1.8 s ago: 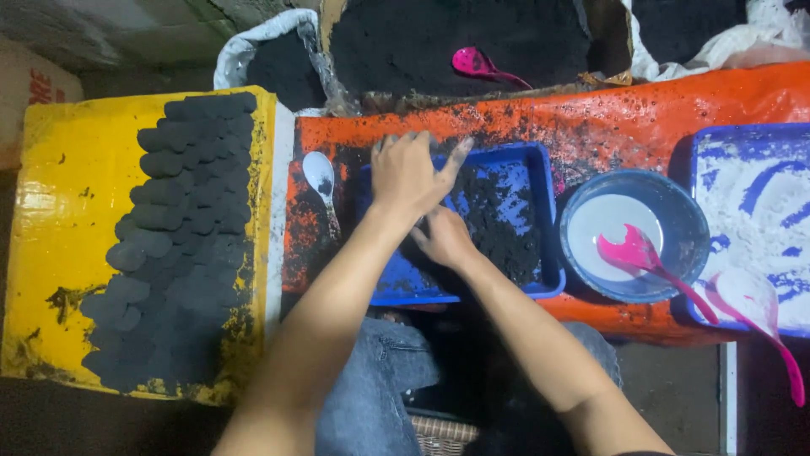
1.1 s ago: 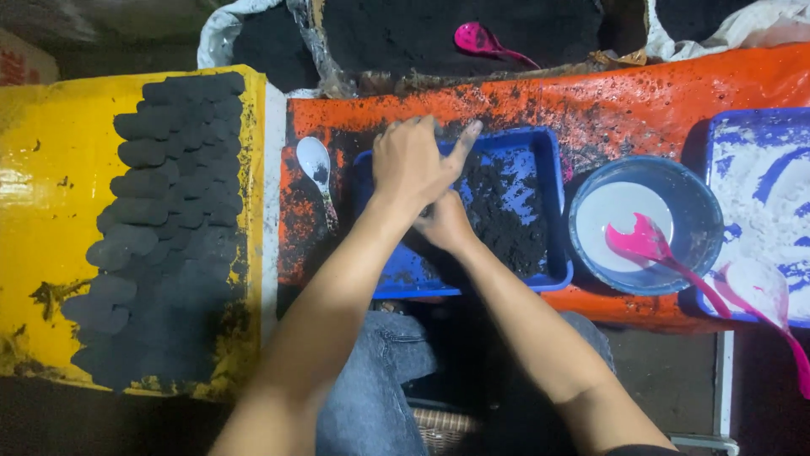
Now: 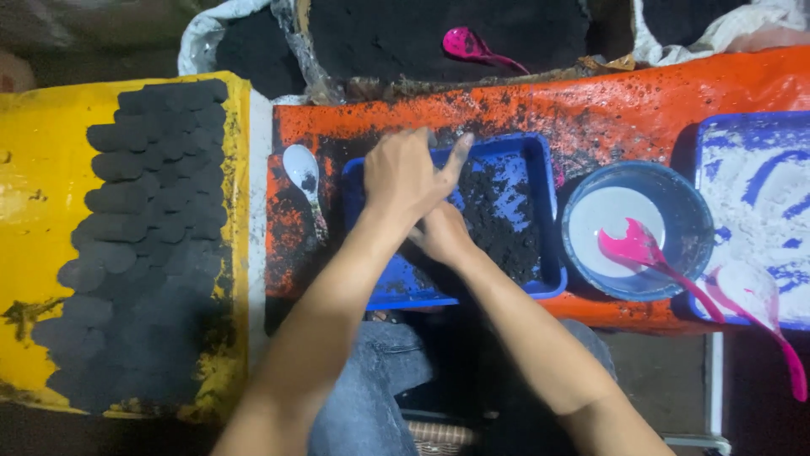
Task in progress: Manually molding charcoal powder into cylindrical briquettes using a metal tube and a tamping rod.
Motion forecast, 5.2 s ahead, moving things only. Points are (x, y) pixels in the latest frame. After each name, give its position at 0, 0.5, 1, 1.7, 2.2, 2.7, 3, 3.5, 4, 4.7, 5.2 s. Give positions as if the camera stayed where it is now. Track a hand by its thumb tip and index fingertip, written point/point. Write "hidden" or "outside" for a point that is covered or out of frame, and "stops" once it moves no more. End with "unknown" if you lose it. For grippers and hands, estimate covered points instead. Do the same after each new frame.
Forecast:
dark tamping rod: hidden hidden hidden hidden hidden hidden hidden (403, 166) (404, 195) (412, 173) (420, 157)
left hand: (471, 146)/(429, 151) (469, 137)/(438, 138) (453, 133)/(427, 145) (446, 147)/(424, 150) (434, 149)/(421, 163) (436, 150)/(422, 165) (438, 153)/(423, 167) (422, 135)/(424, 153) (423, 197)/(402, 174) (408, 146)/(427, 179) (439, 141)/(440, 164)
right hand: (406, 227)/(407, 206) (402, 224)/(411, 212) (403, 226)/(412, 213) (405, 226)/(414, 219) (405, 226)/(415, 222) (408, 227)/(415, 223) (408, 231)/(416, 222) (403, 225)/(410, 213) (406, 228)/(411, 205) (406, 215)/(407, 193) (410, 215)/(411, 210)

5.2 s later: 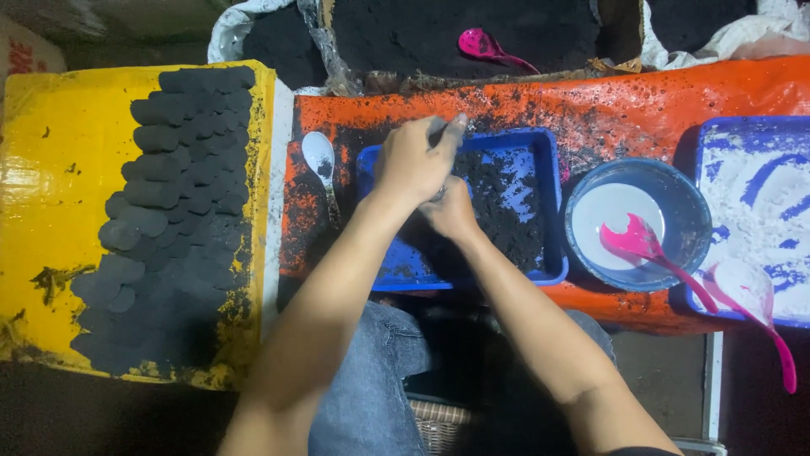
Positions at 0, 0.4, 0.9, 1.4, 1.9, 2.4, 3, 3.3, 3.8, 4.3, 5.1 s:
dark tamping rod: (434, 139) hidden hidden hidden (442, 174) (534, 146) (584, 128) (563, 133) (558, 131) (562, 120) (577, 119)
metal tube mold: (437, 195) (431, 200) hidden hidden hidden hidden hidden hidden hidden (535, 144) (532, 154)
left hand: (453, 125)/(452, 148) (479, 117)/(447, 143) (480, 134)/(440, 143) (479, 124)/(444, 139) (408, 110)/(429, 117) (416, 204)/(417, 184) (433, 215)/(420, 187) (433, 216)/(420, 188) (430, 217)/(417, 187) (432, 219)/(420, 190) (432, 223)/(420, 195)
right hand: (420, 202)/(421, 197) (416, 201)/(417, 198) (411, 199)/(414, 197) (409, 198)/(413, 198) (425, 195)/(428, 191) (497, 162)/(498, 155) (532, 146)/(548, 134) (522, 141)/(541, 134) (531, 145)/(552, 127) (530, 143)/(545, 134) (545, 130)/(585, 113)

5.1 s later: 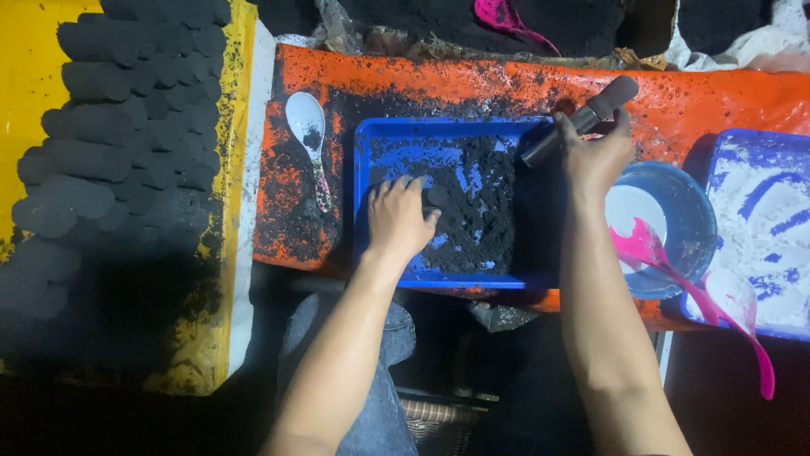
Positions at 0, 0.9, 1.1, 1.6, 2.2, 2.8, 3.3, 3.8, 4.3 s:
dark tamping rod: (592, 113) (572, 125) stops
cylindrical charcoal briquette: (434, 199) (433, 196) (435, 196) (439, 192) (453, 174) (466, 163) (448, 177) (448, 174) (452, 181)
left hand: (435, 214)/(422, 182) (437, 214)/(427, 184) (437, 212)/(426, 185) (444, 205)/(431, 181) (437, 194)/(448, 161) (440, 189)/(443, 154) (466, 190)/(445, 162) (462, 190)/(445, 161) (462, 194)/(449, 168)
right hand: (562, 121)/(606, 108) (491, 148)/(507, 134) (493, 147)/(507, 137) (497, 148)/(504, 143) (443, 184)/(465, 168) (461, 173)/(482, 154) (458, 186)/(462, 162) (492, 184)/(492, 160) (489, 162)/(486, 161)

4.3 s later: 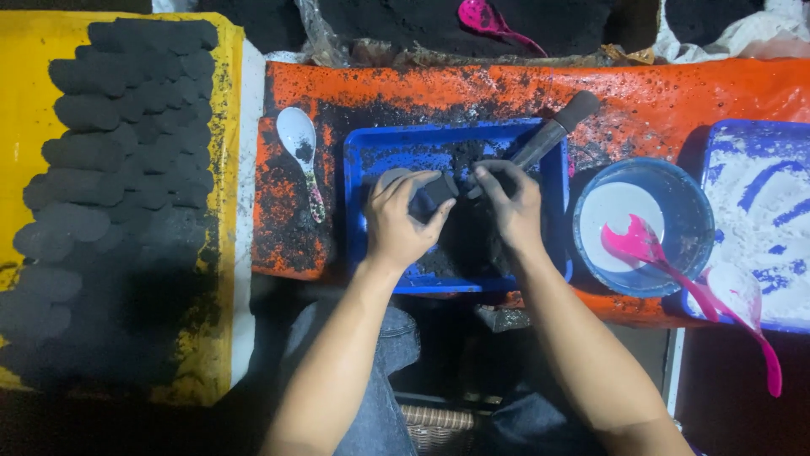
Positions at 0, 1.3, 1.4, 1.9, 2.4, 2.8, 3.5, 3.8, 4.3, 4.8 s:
cylindrical charcoal briquette: (439, 189) outside outside (56, 96) (67, 101) (67, 90) hidden hidden hidden hidden
left hand: (450, 201)/(435, 176) outside outside (74, 113)/(28, 81) (78, 117)/(52, 81) (65, 117)/(59, 65) (69, 118)/(70, 75) (93, 119)/(87, 73) (111, 102)/(88, 65) (10, 46)/outside
right hand: (475, 168)/(474, 166) (457, 168)/(454, 167) (458, 165)/(457, 161) (457, 159)/(451, 161) (460, 156)/(455, 160) (466, 152)/(458, 161) (468, 153)/(460, 164) (470, 152)/(466, 166) (474, 148)/(467, 164) (505, 151)/(502, 150)

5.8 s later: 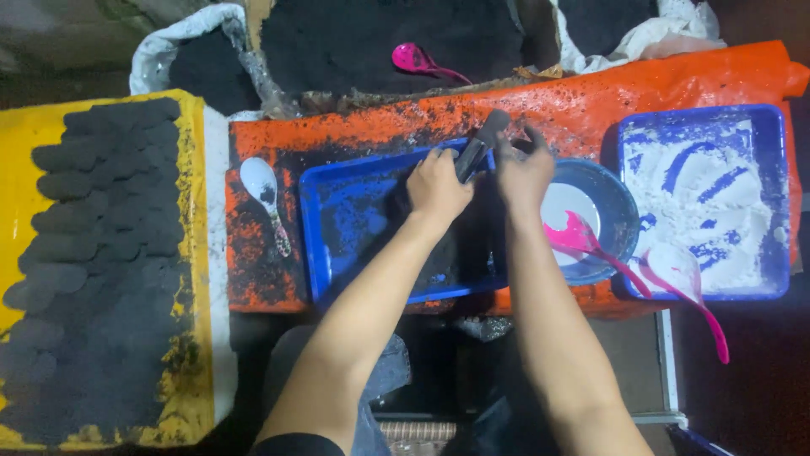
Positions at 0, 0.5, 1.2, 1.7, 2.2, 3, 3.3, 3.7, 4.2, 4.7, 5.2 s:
dark tamping rod: (486, 137) (424, 142) (460, 122) (493, 146) (475, 152) (468, 153) stops
metal tube mold: (467, 162) (411, 181) (363, 204) (343, 188) (339, 190) (372, 209) (372, 207) (361, 203) (362, 202) (365, 203) (373, 212)
left hand: (467, 186)/(453, 160) (420, 195)/(404, 170) (365, 213)/(352, 193) (352, 195)/(337, 179) (353, 196)/(335, 179) (380, 220)/(366, 200) (380, 220)/(366, 199) (366, 208)/(356, 198) (364, 201)/(355, 195) (377, 212)/(361, 193) (377, 216)/(368, 190)
right hand: (500, 132)/(527, 127) (410, 143)/(431, 131) (466, 103)/(489, 80) (511, 120)/(534, 121) (502, 125)/(513, 119) (426, 197)/(429, 185) (466, 195)/(468, 179) (406, 220)/(413, 213) (387, 212)/(396, 219) (404, 203)/(402, 195) (502, 155)/(536, 159)

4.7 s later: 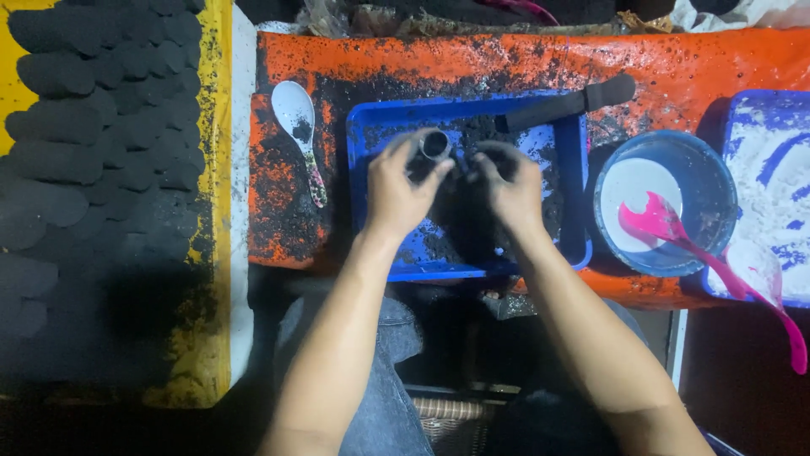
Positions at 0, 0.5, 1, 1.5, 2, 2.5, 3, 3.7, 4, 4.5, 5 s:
metal tube mold: (432, 151) (441, 161) (446, 156) (423, 143) (425, 142) (424, 141) (431, 155) (440, 164) stops
left hand: (453, 163)/(437, 136) (449, 168)/(452, 133) (459, 163)/(451, 132) (449, 155)/(429, 127) (452, 153)/(428, 126) (450, 152)/(426, 127) (447, 166)/(430, 140) (454, 177)/(440, 147) (453, 178)/(443, 151) stops
right hand: (480, 155)/(477, 145) (606, 111)/(642, 122) (615, 80)/(646, 95) (498, 139)/(504, 134) (501, 148)/(512, 140) (553, 130)/(560, 123) (511, 216)/(511, 213) (500, 215)/(495, 224) (530, 200)/(531, 197) (457, 152)/(458, 137) (477, 158)/(476, 144)

